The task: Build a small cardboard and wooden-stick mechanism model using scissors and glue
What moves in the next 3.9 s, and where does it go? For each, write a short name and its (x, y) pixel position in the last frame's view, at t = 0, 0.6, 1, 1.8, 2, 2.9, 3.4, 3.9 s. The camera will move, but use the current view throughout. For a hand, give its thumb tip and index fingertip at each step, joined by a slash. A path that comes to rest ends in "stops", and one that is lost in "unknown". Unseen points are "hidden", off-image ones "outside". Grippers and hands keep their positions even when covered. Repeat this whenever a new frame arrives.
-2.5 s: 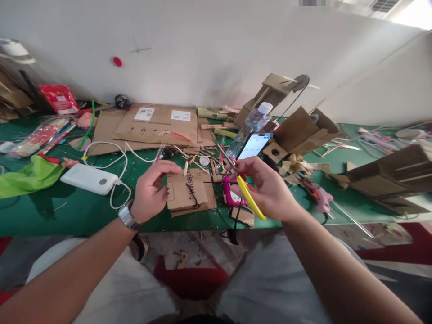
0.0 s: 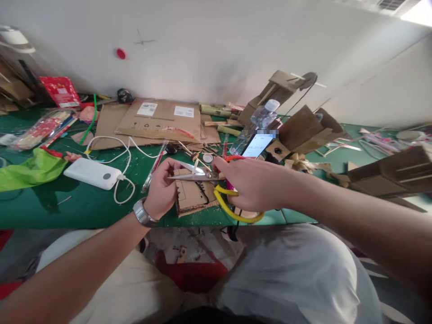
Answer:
cardboard and stick mechanism model: (196, 193) (192, 194) (193, 195) (192, 190) (193, 191) (190, 203) (186, 203) (177, 177)
scissors with yellow and red handles: (219, 183) (217, 183) (218, 185) (218, 180) (218, 182) (244, 179) (236, 176) (232, 176)
left hand: (195, 175)/(178, 174) (194, 177)/(177, 175) (197, 178)/(178, 176) (197, 182)/(179, 172) (194, 180)/(178, 171) (186, 173)/(182, 165) (183, 171)/(180, 166) (177, 170)/(161, 155)
right hand: (231, 193)/(218, 177) (229, 194)/(214, 171) (231, 196)/(215, 170) (221, 193)/(214, 170) (210, 204)/(216, 172) (230, 188)/(229, 180) (224, 190)/(224, 176) (223, 185)/(221, 171)

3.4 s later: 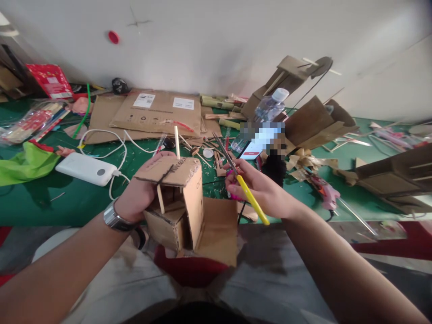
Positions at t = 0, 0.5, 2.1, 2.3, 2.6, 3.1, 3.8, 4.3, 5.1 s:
cardboard and stick mechanism model: (182, 202) (174, 174) (182, 170) (185, 170) (189, 171) (164, 146) (146, 132) (158, 137) (187, 150)
scissors with yellow and red handles: (238, 174) (233, 173) (213, 187) (216, 185) (238, 178) (224, 192) (212, 204) (205, 198) (222, 218)
left hand: (180, 168)/(177, 163) (174, 166)/(157, 150) (192, 193)/(179, 169) (198, 199)/(180, 166) (194, 199)/(178, 168) (166, 166)/(152, 152) (136, 141)/(151, 137) (149, 148)/(157, 147) (186, 173)/(172, 155)
right hand: (224, 189)/(225, 172) (223, 183)/(222, 168) (209, 208)/(208, 183) (209, 202)/(211, 180) (222, 187)/(228, 170) unknown

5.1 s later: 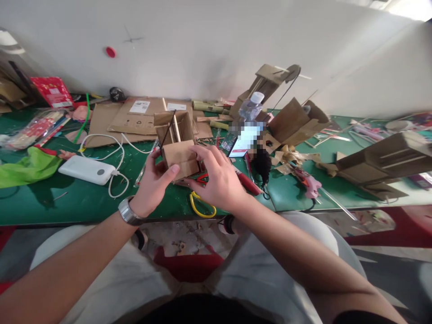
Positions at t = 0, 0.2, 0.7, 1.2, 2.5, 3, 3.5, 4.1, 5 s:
cardboard and stick mechanism model: (178, 146) (181, 153) (189, 157) (188, 156) (196, 149) (198, 150) (198, 153) (200, 154) (201, 159)
left hand: (177, 165)/(166, 152) (185, 173)/(168, 152) (191, 181)/(174, 155) (192, 181)/(173, 156) (189, 182)/(184, 172) (191, 183)/(183, 174) (192, 185)/(185, 177) (192, 186)/(185, 175) (192, 165)/(187, 160)
right hand: (190, 177)/(188, 147) (192, 181)/(189, 142) (192, 188)/(189, 143) (195, 189)/(187, 147) (216, 148)/(202, 139) (206, 143)/(204, 139) (205, 146)/(205, 141) (205, 148)/(204, 143) (214, 139)/(208, 133)

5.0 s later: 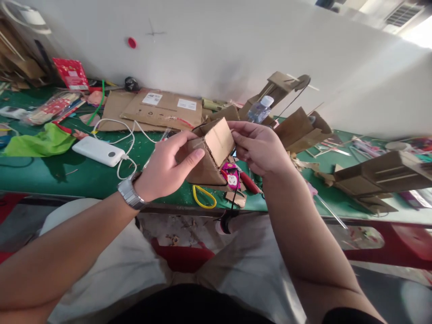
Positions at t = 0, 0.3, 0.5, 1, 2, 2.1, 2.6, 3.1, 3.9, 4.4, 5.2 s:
cardboard and stick mechanism model: (213, 148) (211, 165) (211, 175) (220, 183) (217, 196) (216, 197) (214, 196) (218, 199) (222, 189) (230, 161) (220, 163)
left hand: (206, 151)/(200, 148) (209, 146)/(203, 148) (211, 151)/(200, 157) (215, 159)/(211, 160) (209, 187)/(206, 175) (209, 188)/(205, 177) (208, 185)/(206, 175) (215, 190)/(206, 178) (209, 182)/(207, 173) (206, 196)/(201, 182) (201, 188)/(200, 185)
right hand: (226, 133)/(221, 127) (242, 138)/(230, 140) (245, 149)/(235, 156) (252, 157)/(246, 162) (248, 172)/(251, 181) (248, 174)/(249, 182) (245, 174)/(247, 183) (247, 176)/(249, 184) (250, 170)/(250, 176) (263, 159)/(274, 129) (249, 153)/(246, 142)

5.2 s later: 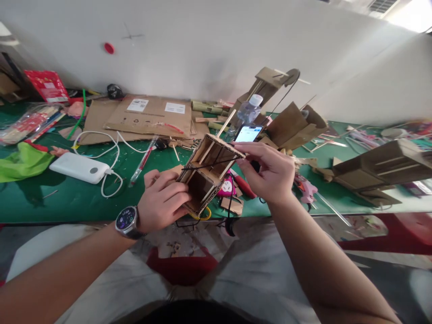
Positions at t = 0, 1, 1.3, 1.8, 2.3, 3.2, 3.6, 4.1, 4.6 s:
cardboard and stick mechanism model: (208, 173) (204, 168) (208, 172) (207, 166) (189, 170) (182, 167) (179, 166) (177, 163) (178, 163)
left hand: (190, 201)/(189, 199) (183, 189)/(186, 190) (180, 187)/(188, 193) (169, 179)/(162, 160) (168, 169)/(173, 155) (161, 159)/(164, 157) (159, 158)/(163, 154) (156, 157)/(158, 153) (157, 156)/(160, 151)
right hand: (237, 160)/(232, 149) (227, 169)/(236, 148) (237, 154)/(233, 142) (248, 147)/(244, 149) (224, 161)/(226, 161) (218, 177)/(224, 185) (214, 169)/(230, 189) (209, 166)/(221, 186) (209, 163)/(215, 183)

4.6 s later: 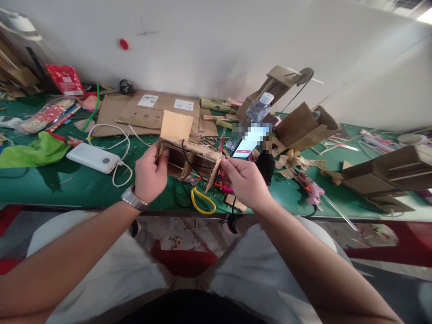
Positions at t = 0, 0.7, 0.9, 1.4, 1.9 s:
left hand: (168, 149)/(170, 145) (171, 149)/(171, 146) (169, 149)/(170, 147) (172, 152)/(173, 152) (181, 156)/(178, 160)
right hand: (219, 157)/(223, 178) (221, 165)/(219, 170) (219, 166)/(217, 170) (217, 169)/(217, 171) (216, 169)/(211, 164)

